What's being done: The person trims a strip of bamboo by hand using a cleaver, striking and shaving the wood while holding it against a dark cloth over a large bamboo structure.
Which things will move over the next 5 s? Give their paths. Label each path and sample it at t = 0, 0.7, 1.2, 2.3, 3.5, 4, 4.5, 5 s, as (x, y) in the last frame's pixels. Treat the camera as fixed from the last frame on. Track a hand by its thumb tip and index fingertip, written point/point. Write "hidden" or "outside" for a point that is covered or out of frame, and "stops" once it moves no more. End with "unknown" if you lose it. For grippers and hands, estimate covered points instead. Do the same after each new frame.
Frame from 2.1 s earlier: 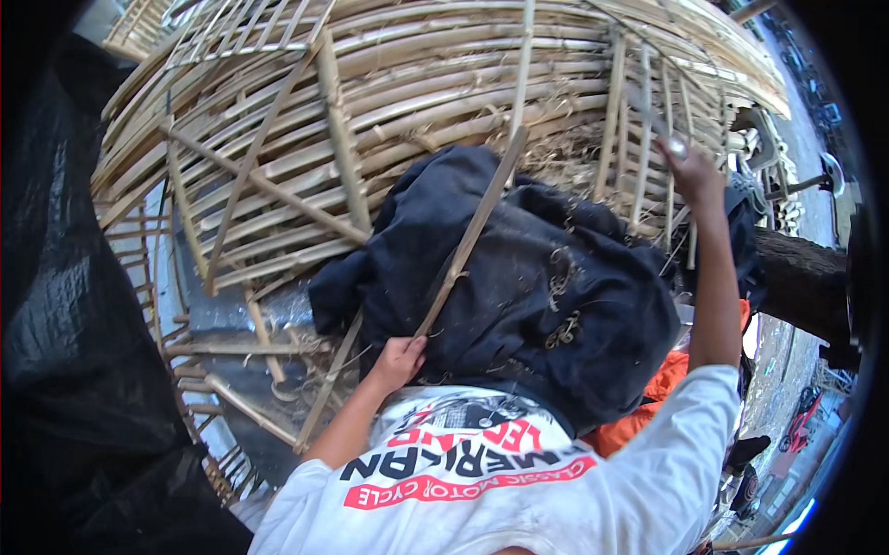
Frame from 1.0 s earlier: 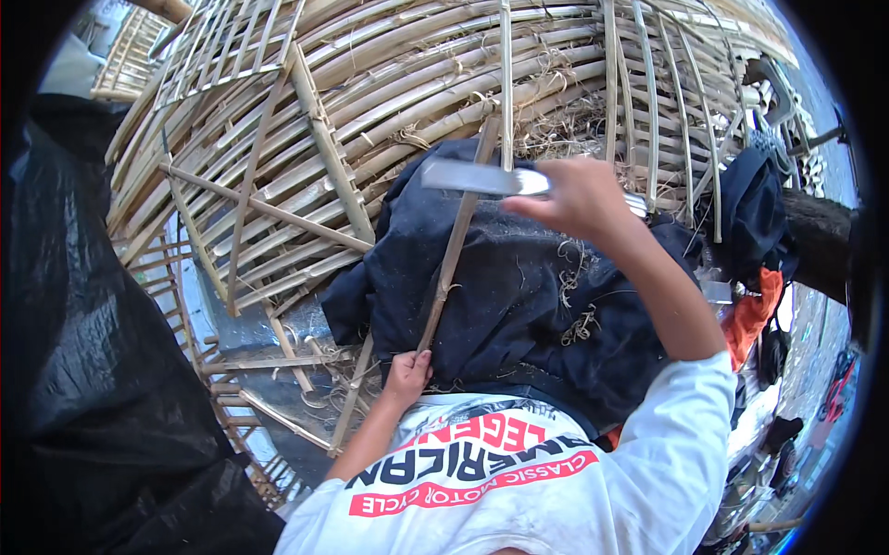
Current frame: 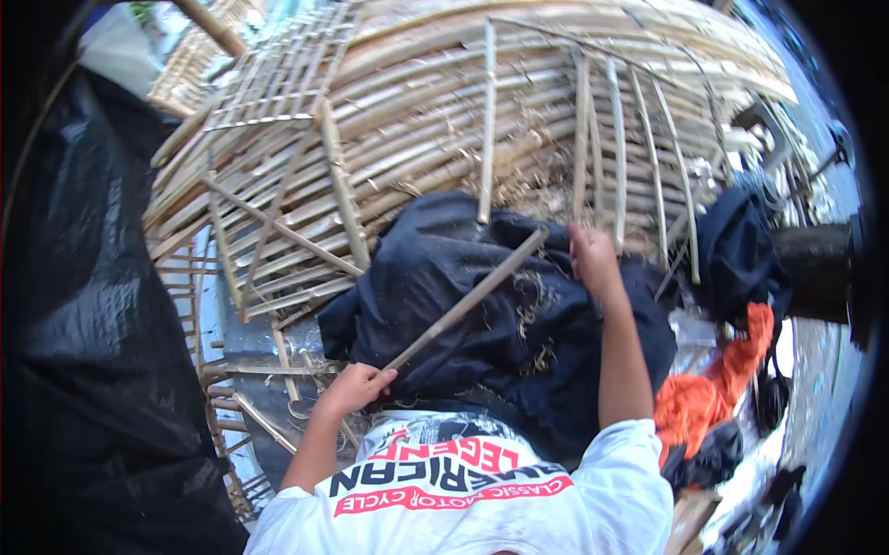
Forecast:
bamboo strip: (465, 304) (418, 334) (418, 334) (418, 334) (449, 297) (473, 295) (470, 294) (464, 294)
cleaver with metal handle: hidden hidden hidden hidden (523, 285) (534, 270) (517, 280) (512, 286)
left hand: (395, 374)/(383, 390) (533, 463)/(536, 474) (478, 485)/(490, 502) (580, 490)/(607, 527) (386, 383)/(382, 395) (398, 369)/(389, 384) stops
right hand: (569, 225)/(573, 257) (573, 219)/(572, 248) (564, 224)/(569, 257) (581, 227)/(580, 247) (526, 299)/(524, 301) (527, 290)/(526, 291) (519, 297)/(524, 300) (517, 301)/(521, 304)

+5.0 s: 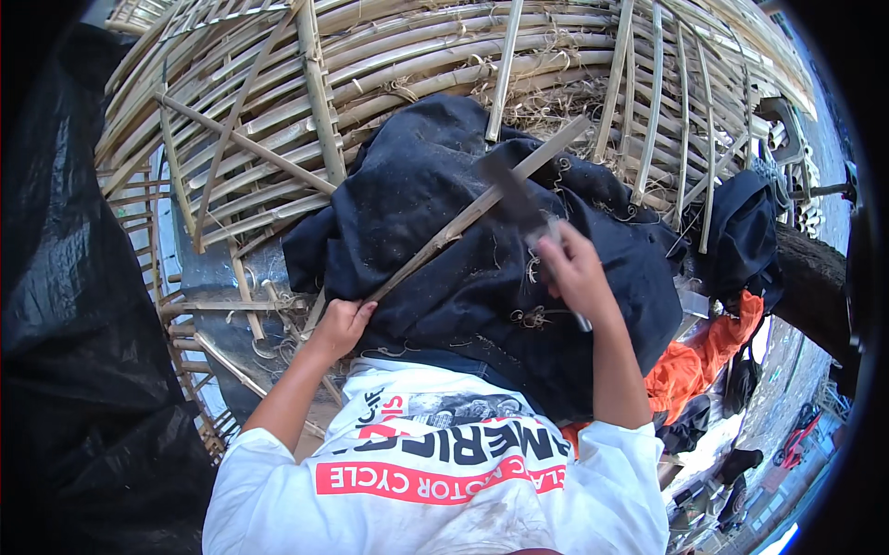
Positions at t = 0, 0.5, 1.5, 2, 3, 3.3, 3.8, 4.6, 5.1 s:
bamboo strip: (465, 218) (463, 215) (458, 221) (456, 218) (450, 217) (445, 215) stops
cleaver with metal handle: (533, 222) (525, 227) (514, 238) (495, 247) (532, 208) (524, 205) (521, 206) (517, 223) (518, 227)
right hand: (539, 242)/(540, 244) (530, 242)/(529, 245) (526, 252)/(530, 252) (508, 268)/(518, 266) (516, 261)/(526, 257) (526, 237)/(529, 237) (517, 251)/(524, 247) (507, 267)/(515, 259) (511, 268)/(521, 263)

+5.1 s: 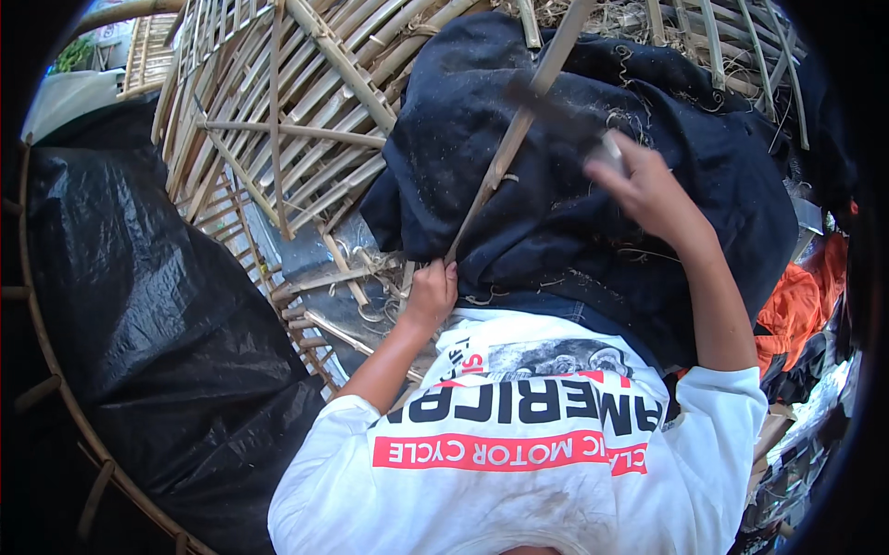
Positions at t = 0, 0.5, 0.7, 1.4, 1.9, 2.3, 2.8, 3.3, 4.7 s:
bamboo strip: (507, 147) (440, 127) (408, 95) (530, 142) (537, 141) (535, 134) (535, 134) (538, 133) (524, 122)
cleaver with metal handle: (581, 133) (636, 135) (663, 127) (650, 100) (671, 98) (625, 123) (577, 151) (620, 113) (593, 119)
left hand: (451, 262)/(444, 271) (425, 271)/(426, 276) (398, 252)/(396, 261) (447, 232)/(430, 233) (450, 231)/(435, 228) stops
right hand: (584, 183)/(598, 175) (625, 157)/(622, 160) (661, 150)/(654, 141) (649, 126)/(653, 125) (657, 120)/(666, 126) (619, 148)/(632, 141) (578, 173)/(593, 161) (607, 138)/(623, 132) (597, 143)/(611, 138)

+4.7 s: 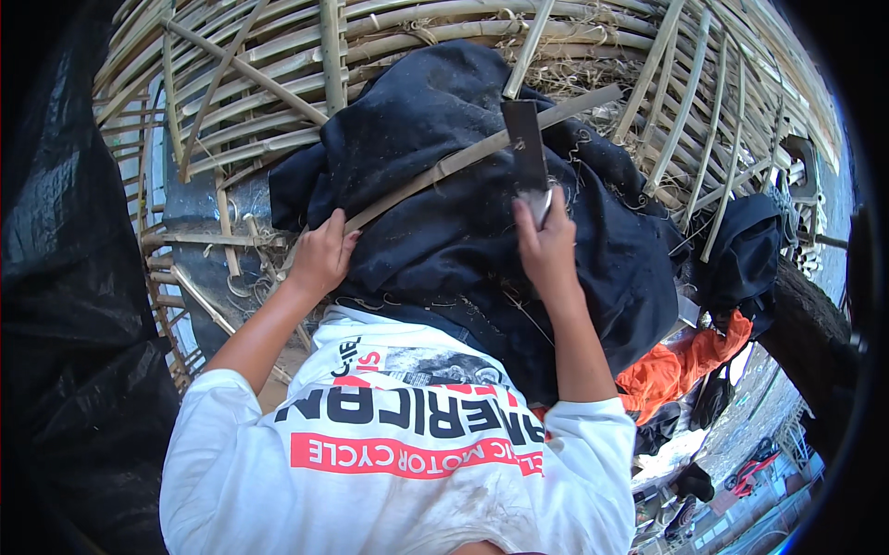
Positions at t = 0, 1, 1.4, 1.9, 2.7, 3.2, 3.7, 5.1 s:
bamboo strip: (465, 157) (465, 161) (475, 177) (471, 171) (469, 172) (474, 170) (472, 169) (469, 163)
cleaver with metal handle: (532, 180) (466, 212) (549, 206) (610, 173) (576, 175) (570, 169) (535, 181) (467, 220)
right hand: (528, 201)/(539, 201) (471, 233)/(486, 226) (538, 220)/(536, 224) (597, 185)/(597, 192) (575, 188)/(577, 189) (549, 196)/(556, 192) (527, 205)/(540, 199) (477, 238)/(491, 231)

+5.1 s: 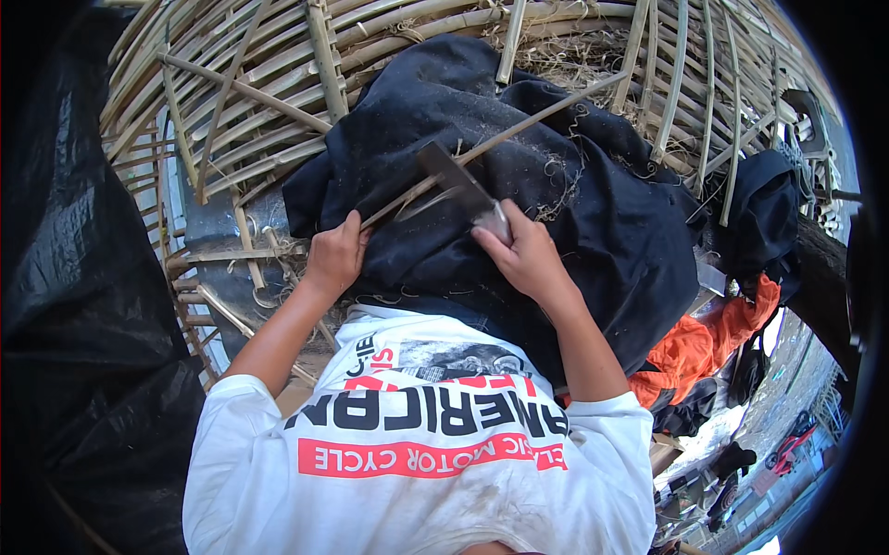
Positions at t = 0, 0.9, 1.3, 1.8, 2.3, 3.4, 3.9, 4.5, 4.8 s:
cleaver with metal handle: (478, 205) (617, 154) (584, 146) (604, 130) (605, 134) (544, 154) (525, 162) (567, 146) (570, 152)
right hand: (490, 222)/(503, 214) (607, 170)/(600, 178) (573, 161)/(582, 165) (576, 153)/(583, 158) (576, 159)/(578, 160) (554, 158)/(557, 158) (527, 182)/(537, 171) (552, 166)/(555, 169) (531, 193)/(537, 186)

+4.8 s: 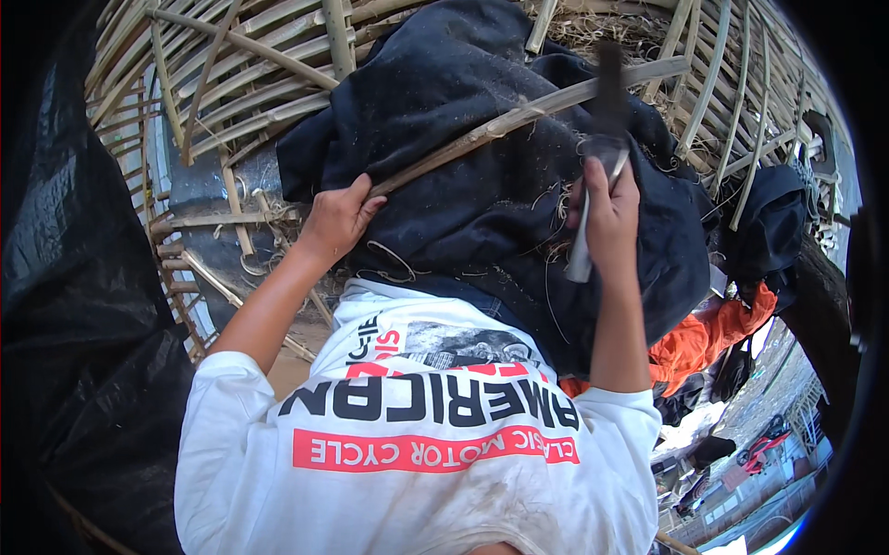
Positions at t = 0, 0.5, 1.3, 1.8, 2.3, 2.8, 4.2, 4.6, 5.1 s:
bamboo strip: (503, 123) (501, 125) (498, 126) (495, 134) (497, 124) (494, 120) (511, 84) (509, 87) (494, 84)
cleaver with metal handle: (607, 139) (596, 148) (550, 176) (652, 159) (674, 159) (574, 168) (626, 74) (653, 73) (607, 81)
left hand: (384, 197)/(367, 186) (384, 196)/(368, 187) (380, 198)/(359, 194) (371, 202)/(349, 200) (373, 187)/(353, 195) (372, 183)/(352, 198) (384, 161)/(383, 187) (377, 161)/(370, 182) (373, 164)/(369, 189)
right hand: (562, 176)/(566, 169) (558, 178)/(561, 181) (536, 207)/(539, 205) (647, 174)/(627, 175) (649, 166)/(634, 167) (569, 179)/(594, 165) (631, 93)/(646, 83) (661, 86)/(672, 82) (632, 103)/(639, 92)

